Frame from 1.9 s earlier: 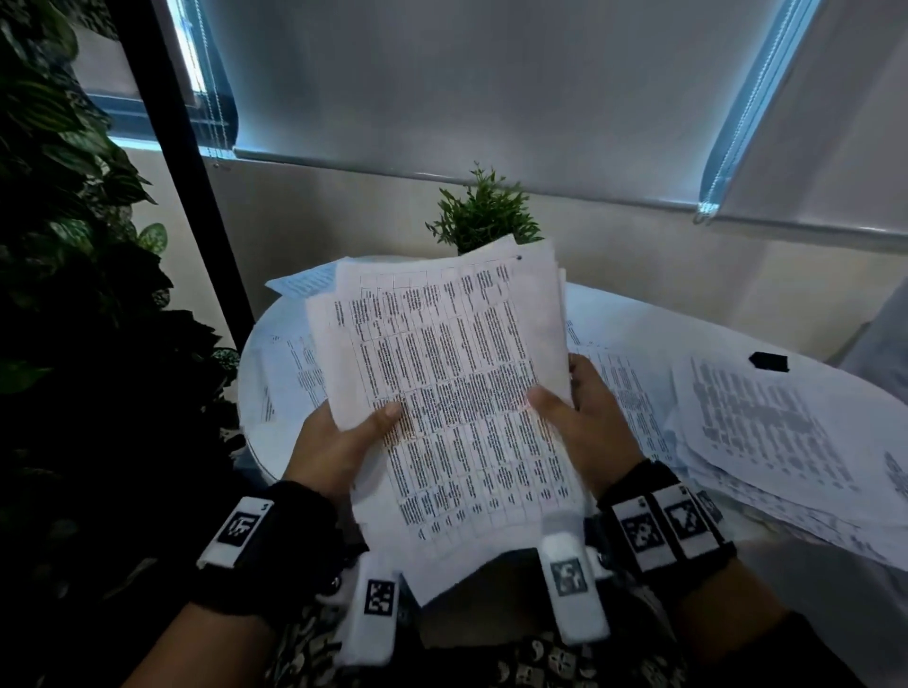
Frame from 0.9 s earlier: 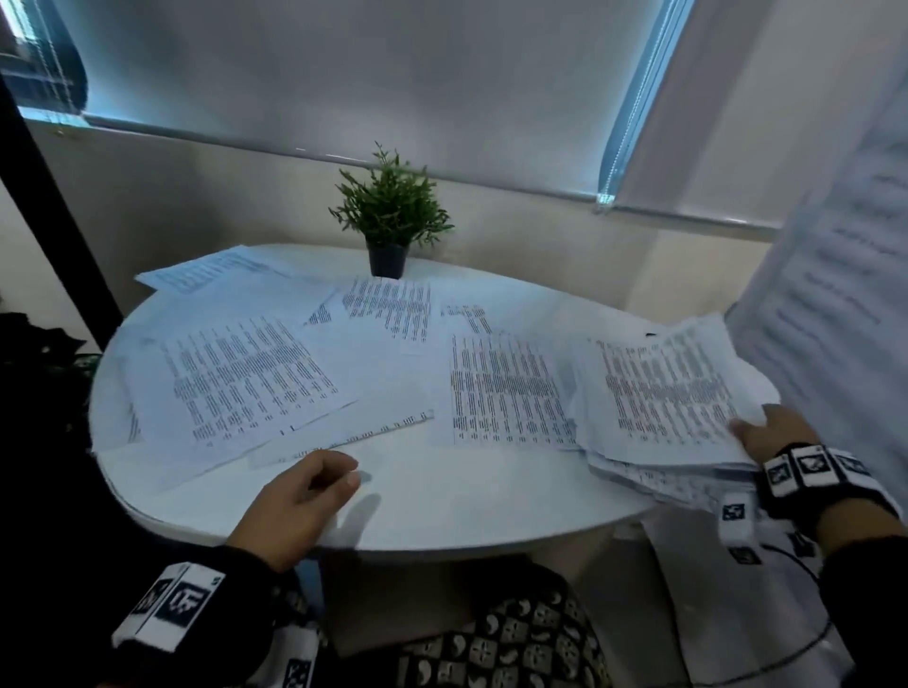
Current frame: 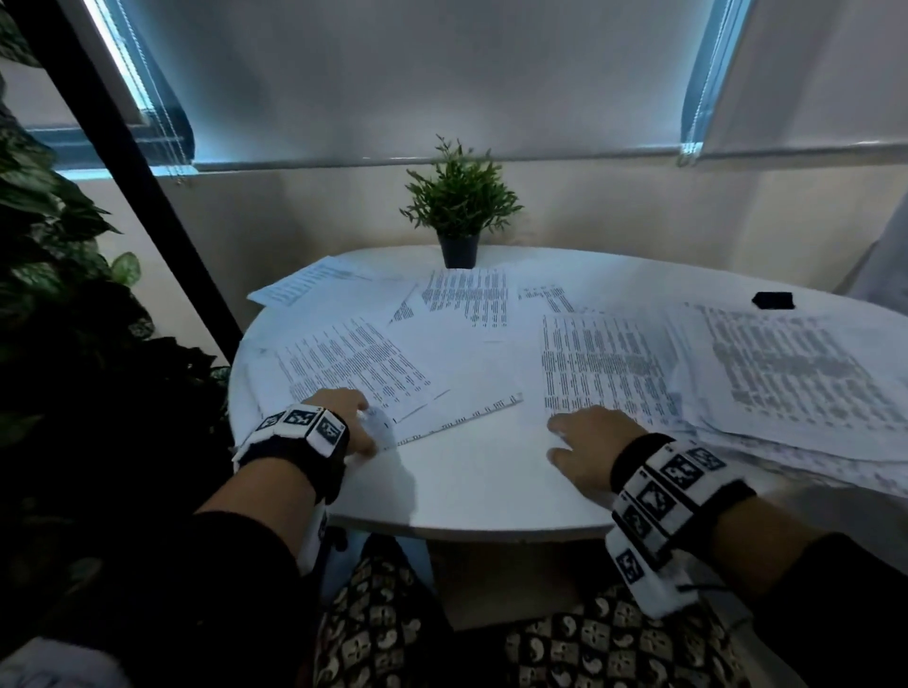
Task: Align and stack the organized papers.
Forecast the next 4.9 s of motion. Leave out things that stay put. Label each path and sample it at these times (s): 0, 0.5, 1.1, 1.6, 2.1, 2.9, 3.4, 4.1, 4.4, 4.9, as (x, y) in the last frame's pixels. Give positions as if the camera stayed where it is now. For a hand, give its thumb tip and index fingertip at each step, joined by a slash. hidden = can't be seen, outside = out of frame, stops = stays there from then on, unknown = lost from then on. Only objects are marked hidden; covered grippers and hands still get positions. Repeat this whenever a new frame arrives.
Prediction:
printed sheet: (348, 369) (449, 390) (586, 416) (597, 412) (596, 414) hidden hidden hidden hidden hidden
printed sheet with blank back: (454, 372) (438, 371) (423, 371) (439, 357) (429, 325) (617, 404) (598, 416) (637, 432) hidden hidden
printed sheet: hidden hidden hidden hidden (460, 372) (460, 372) (469, 371) (553, 405) (601, 423) (582, 419)
left hand: (368, 441)/(362, 404) (462, 447)/(463, 438) (429, 436)/(423, 407) (417, 398)/(415, 399) (391, 307)/(391, 305) (591, 466)/(604, 449) (448, 437)/(440, 393) (551, 468)/(555, 457) (570, 461)/(564, 446) (377, 364)/(352, 340)
right hand: (549, 445)/(559, 441) (581, 351)/(576, 364) (656, 443)/(632, 429) (651, 442)/(631, 428) (648, 441)/(627, 427) (639, 438)/(640, 420) (634, 445)/(647, 409) (640, 398)/(625, 410) (629, 449)/(640, 418) (630, 445)/(671, 377)

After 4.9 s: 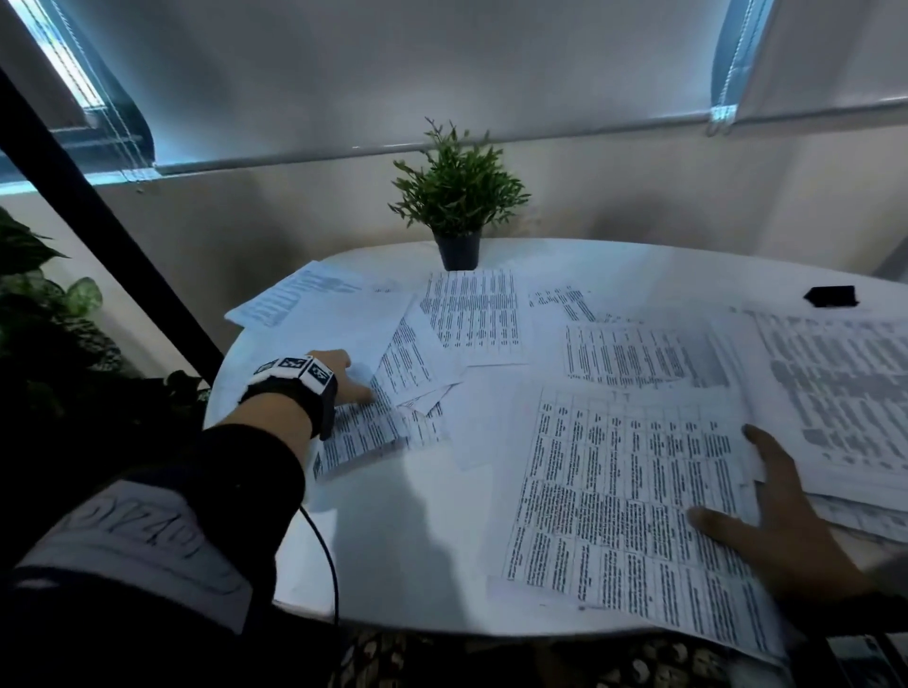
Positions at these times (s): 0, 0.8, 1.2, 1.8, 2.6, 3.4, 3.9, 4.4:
printed sheet: (631, 504) (651, 519) hidden hidden hidden hidden hidden hidden
printed sheet with blank back: (333, 333) (509, 290) (630, 505) (627, 525) hidden hidden hidden hidden
printed sheet marked HR: (355, 428) (355, 428) (355, 428) (301, 393) (616, 483) (621, 485) (614, 484) hidden
printed sheet marked HR: (411, 357) (411, 357) (411, 357) (411, 357) (411, 357) (378, 349) (377, 350) (667, 508)
left hand: (372, 396)/(342, 367) (453, 337)/(451, 325) (464, 508)/(461, 481) (359, 431)/(360, 421) (492, 382)/(494, 355) (373, 396)/(367, 401) (394, 395)/(376, 399) (685, 636)/(678, 593)
right hand: (683, 507)/(733, 422) (688, 516)/(674, 472) (692, 474)/(684, 458) (693, 509)/(752, 428) (695, 505)/(697, 451) (703, 512)/(742, 436) (709, 513)/(712, 455) (684, 480)/(681, 478)

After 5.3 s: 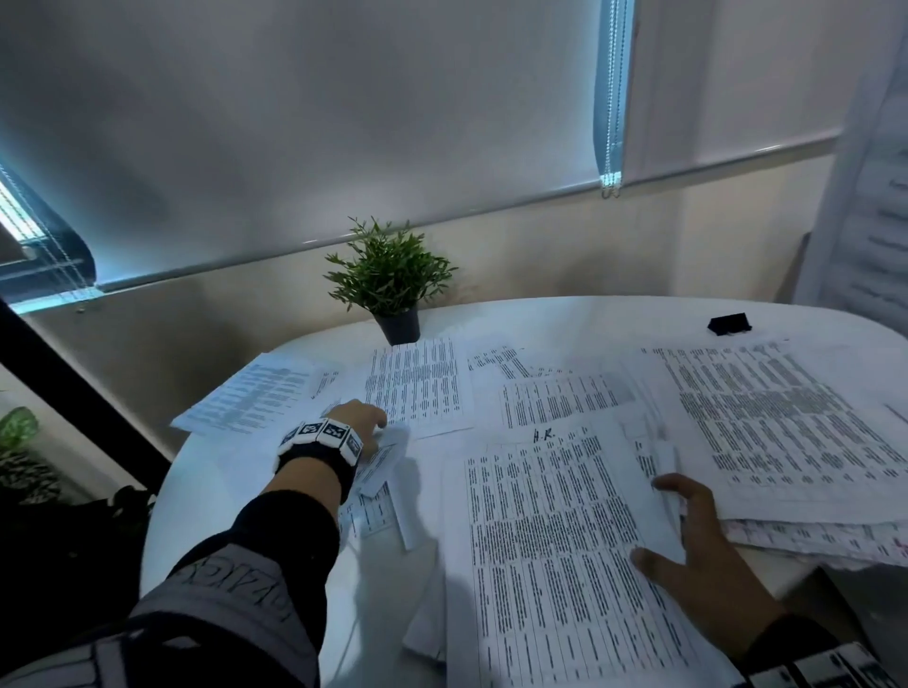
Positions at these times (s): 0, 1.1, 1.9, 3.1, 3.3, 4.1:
printed sheet marked HR: (560, 553) (565, 606) hidden hidden hidden hidden
printed sheet marked HR: (362, 447) (502, 448) (578, 553) hidden hidden hidden
printed sheet: (416, 382) (416, 382) (368, 414) (559, 558) (560, 562) (567, 558)
printed sheet marked Admin: hidden (261, 481) (261, 481) (261, 481) (291, 461) (234, 434)
left hand: (371, 440)/(383, 427) (471, 512)/(521, 496) (378, 466)/(371, 467) (402, 468)/(399, 440) (324, 522)/(324, 479) (214, 362)/(213, 386)
right hand: (627, 553)/(643, 484) (636, 531)/(612, 515) (628, 552)/(642, 484) (624, 550)/(630, 487) (623, 551)/(629, 483) (630, 562)/(606, 525)

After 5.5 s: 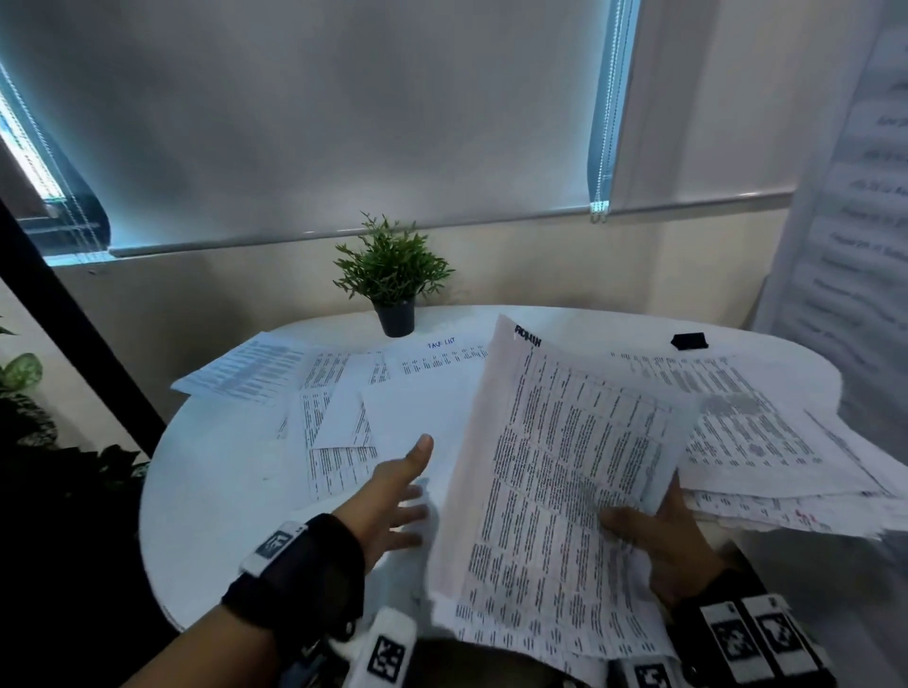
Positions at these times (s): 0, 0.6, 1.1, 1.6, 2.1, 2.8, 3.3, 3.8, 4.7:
printed sheet marked Admin: (560, 482) (565, 555) (552, 531) (740, 375) (727, 419) (690, 413) stops
printed sheet: (538, 390) (538, 390) (538, 390) (538, 390) (538, 390) (551, 424) (415, 459) (288, 458) (287, 518)
printed sheet marked Task List: (443, 357) (443, 357) (443, 357) (443, 357) (443, 357) (443, 357) (443, 357) (443, 357) (441, 377)
left hand: (433, 434)/(424, 458) (491, 514)/(456, 533) (471, 515)/(448, 474) (475, 524)/(479, 504) (495, 459)/(464, 458) (489, 455)/(483, 458) (374, 503)/(347, 501) (297, 488)/(323, 505) (253, 567)/(273, 512)
right hand: (591, 515)/(615, 438) (619, 526)/(673, 471) (620, 531)/(631, 455) (807, 407)/(818, 386) (797, 441)/(825, 390) (585, 508)/(582, 465) (455, 469)/(457, 446) (382, 459)/(372, 440) (494, 410)/(510, 376)

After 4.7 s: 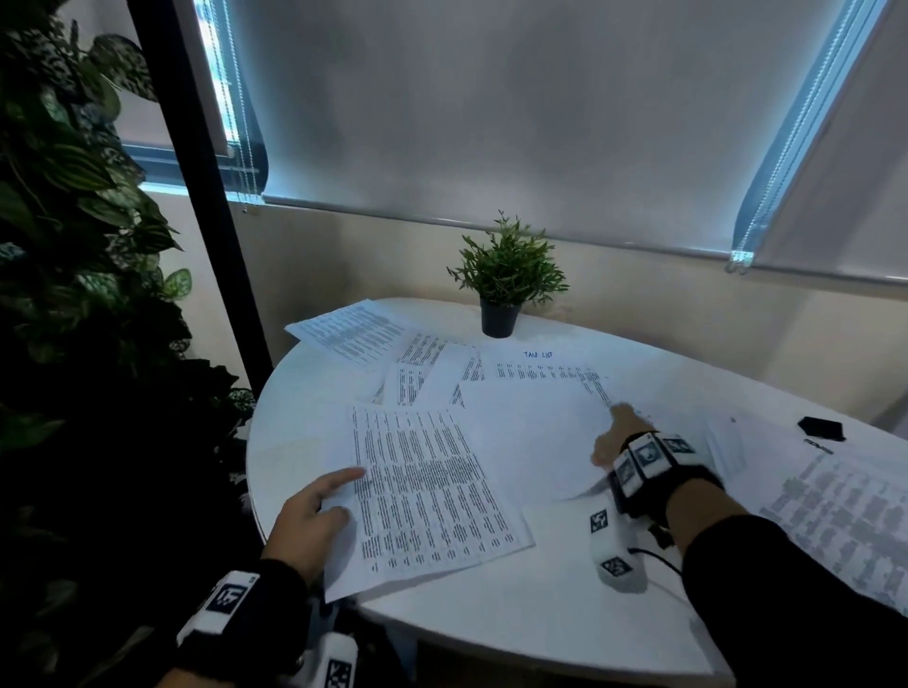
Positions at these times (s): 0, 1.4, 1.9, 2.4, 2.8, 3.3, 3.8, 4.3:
printed sheet: (423, 489) (406, 489) (396, 497) hidden hidden hidden hidden hidden
printed sheet marked Task List: (546, 390) (557, 360) (450, 348) (403, 483) (407, 486) (412, 490) hidden hidden
printed sheet: (454, 376) (454, 376) (454, 376) (454, 376) (477, 349) (503, 320) (432, 501) (431, 509)
left hand: (339, 517)/(369, 472) (342, 498)/(360, 469) (345, 506)/(359, 478) (345, 452)/(356, 470) unknown
right hand: (594, 439)/(615, 410) (582, 367)/(579, 341) (461, 399)/(464, 353) (450, 502)/(454, 477) unknown

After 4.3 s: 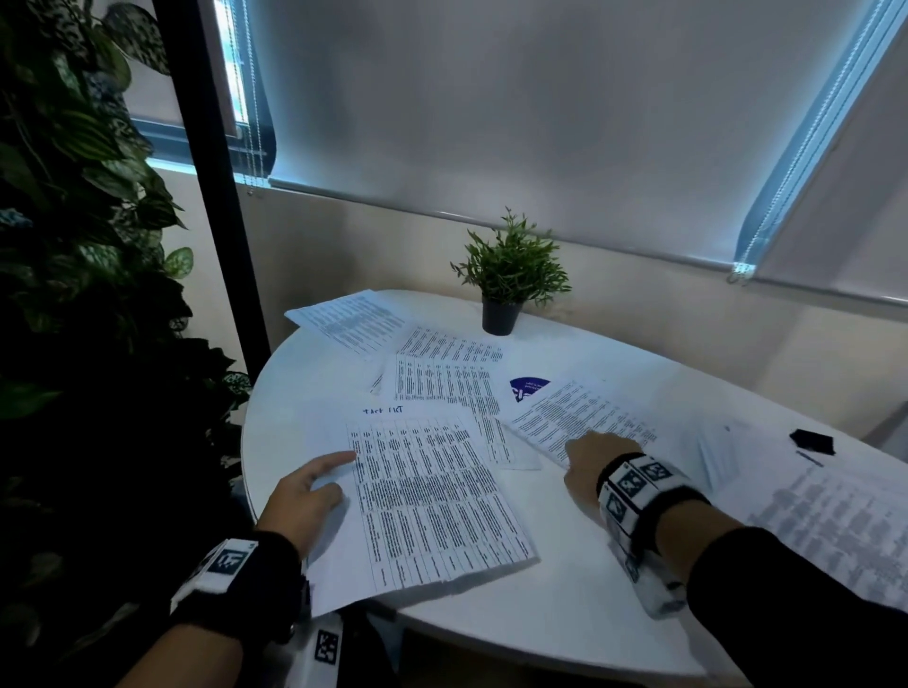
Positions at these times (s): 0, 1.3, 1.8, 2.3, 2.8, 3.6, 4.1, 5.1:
printed sheet: (579, 421) (405, 484) (403, 525) hidden hidden hidden hidden hidden
printed sheet: (451, 390) (470, 396) (441, 411) (410, 478) (414, 495) hidden hidden hidden
printed sheet: (451, 346) (451, 346) (446, 357) (441, 366) (486, 375) (372, 462) (384, 468) (396, 471)
printed sheet: (352, 322) (352, 322) (352, 322) (352, 322) (352, 322) (352, 322) (341, 318) (431, 343)
left hand: (338, 492)/(363, 457) (351, 492)/(367, 467) (333, 430)/(368, 458) (347, 496)/(341, 441) (348, 502)/(298, 420) (326, 477)/(322, 460) (321, 484)/(326, 442) (323, 486)/(339, 463)
right hand: (573, 465)/(577, 460) (511, 436)/(529, 404) (491, 415)/(472, 384) (484, 414)/(469, 375) (522, 408)/(509, 401) (442, 425)/(420, 434) (384, 362)/(366, 353) (462, 376)/(459, 367)

